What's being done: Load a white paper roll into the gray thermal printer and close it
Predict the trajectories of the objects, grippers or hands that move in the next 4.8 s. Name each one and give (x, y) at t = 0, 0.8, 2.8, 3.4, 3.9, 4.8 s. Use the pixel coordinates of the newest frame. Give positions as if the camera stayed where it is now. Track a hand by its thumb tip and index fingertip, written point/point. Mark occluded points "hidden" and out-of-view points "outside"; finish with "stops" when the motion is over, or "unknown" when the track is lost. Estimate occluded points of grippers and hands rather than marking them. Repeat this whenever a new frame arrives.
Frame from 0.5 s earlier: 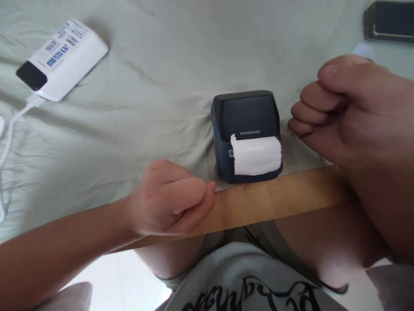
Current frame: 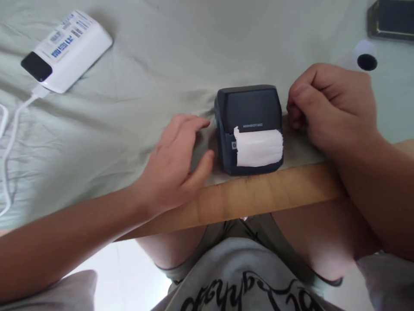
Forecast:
gray thermal printer: (249, 130) (247, 130) (246, 116) stops
white paper roll with wide black core: (361, 59) (361, 59) (361, 59) (361, 59) (300, 96) (300, 110)
white paper roll with narrow core: (259, 148) (259, 148) hidden (397, 49) stops
left hand: (203, 151)/(212, 134) (233, 184)/(222, 120) (224, 177)/(217, 110) (219, 172)/(219, 107) (216, 170)/(217, 116) (209, 164)/(215, 116)
right hand: (284, 93)/(291, 112) (270, 121)/(276, 122) unknown

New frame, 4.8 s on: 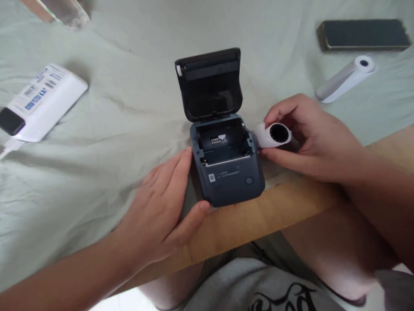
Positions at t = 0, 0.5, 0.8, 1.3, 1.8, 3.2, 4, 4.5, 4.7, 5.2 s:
gray thermal printer: (223, 145) (223, 145) (223, 145) (223, 145) (223, 145) (228, 158) (232, 156) (233, 155) (229, 159) (225, 166)
white paper roll with wide black core: (273, 136) (284, 116) (293, 105) (221, 140) (228, 163) (228, 178) stops
left hand: (195, 197)/(194, 148) (198, 198)/(195, 144) (196, 200)/(196, 146) (201, 203)/(197, 146) (202, 206)/(218, 176) (208, 200)/(201, 146) (206, 195)/(198, 150) (212, 197)/(201, 150) (209, 197)/(199, 151) (196, 199)/(195, 155)
right hand: (259, 150)/(258, 130) (273, 125)/(268, 99) (278, 124)/(275, 78) (232, 137)/(231, 143) (211, 139)/(219, 106) (240, 134)/(226, 116) (237, 130)/(235, 118) (239, 131)/(239, 112) (238, 127)/(237, 115) (245, 145)/(229, 117)

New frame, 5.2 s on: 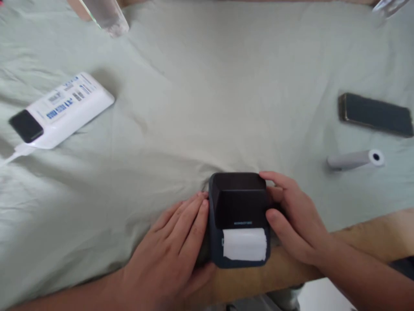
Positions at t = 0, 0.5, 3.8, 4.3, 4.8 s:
gray thermal printer: (239, 219) (235, 211) stops
white paper roll with wide black core: (244, 244) (244, 244) (406, 179) hidden hidden
white paper roll with narrow core: (356, 160) (356, 160) (356, 160) (340, 175) (291, 205)
left hand: (206, 245)/(214, 201) (211, 238)/(197, 182) (234, 256)/(229, 184) (230, 252)/(232, 187) (231, 256)/(232, 187)
right hand: (263, 206)/(255, 179) (268, 197)/(248, 166) (349, 187)/(405, 162) (308, 177)/(327, 153) (334, 265)/(316, 207)

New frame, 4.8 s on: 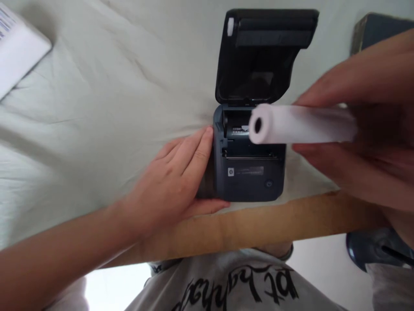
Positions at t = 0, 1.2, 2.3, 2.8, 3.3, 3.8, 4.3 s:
gray thermal printer: (252, 147) (247, 154) (247, 151) (249, 155) stops
white paper roll with narrow core: (299, 124) (248, 178) (253, 176) stops
left hand: (230, 207)/(223, 124) (216, 189)/(238, 178) (223, 194)/(235, 143) (228, 200)/(235, 146) (231, 201)/(222, 127) (228, 194)/(217, 133) (230, 196)/(218, 140)
right hand: (374, 156)/(335, 106) (277, 135)/(262, 91) unknown

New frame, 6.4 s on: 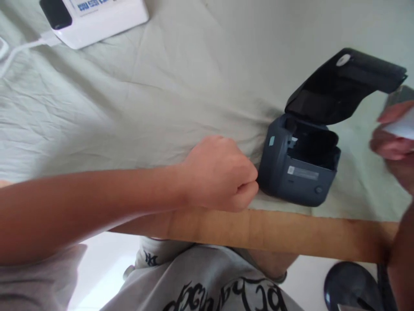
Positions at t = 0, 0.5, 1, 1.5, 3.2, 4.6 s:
gray thermal printer: (307, 147) (307, 147) (307, 147) (307, 147) (307, 147) (302, 157)
white paper roll with wide black core: outside outside (413, 157) (405, 161) (322, 136) (301, 174)
white paper roll with narrow core: hidden (366, 124) (357, 128) stops
left hand: (242, 177)/(224, 190) (242, 164)/(220, 188) (246, 162)/(223, 185) (250, 164)/(224, 188) (244, 174)/(223, 197) (247, 180)/(290, 173)

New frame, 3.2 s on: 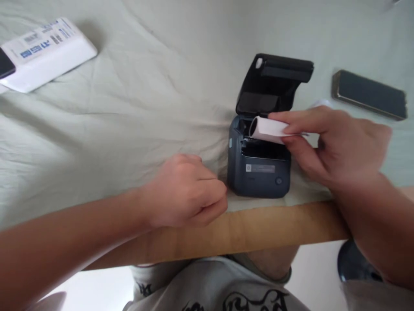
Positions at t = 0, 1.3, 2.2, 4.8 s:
white paper roll with wide black core: (272, 130) (262, 169) (263, 170) (396, 89)
left hand: (211, 182)/(192, 210) (217, 186)/(251, 171) (215, 175)/(249, 153) (237, 193)/(230, 140)
right hand: (275, 130)/(273, 128) (298, 128)/(305, 160) (268, 135)/(312, 163) (354, 89)/(374, 89)

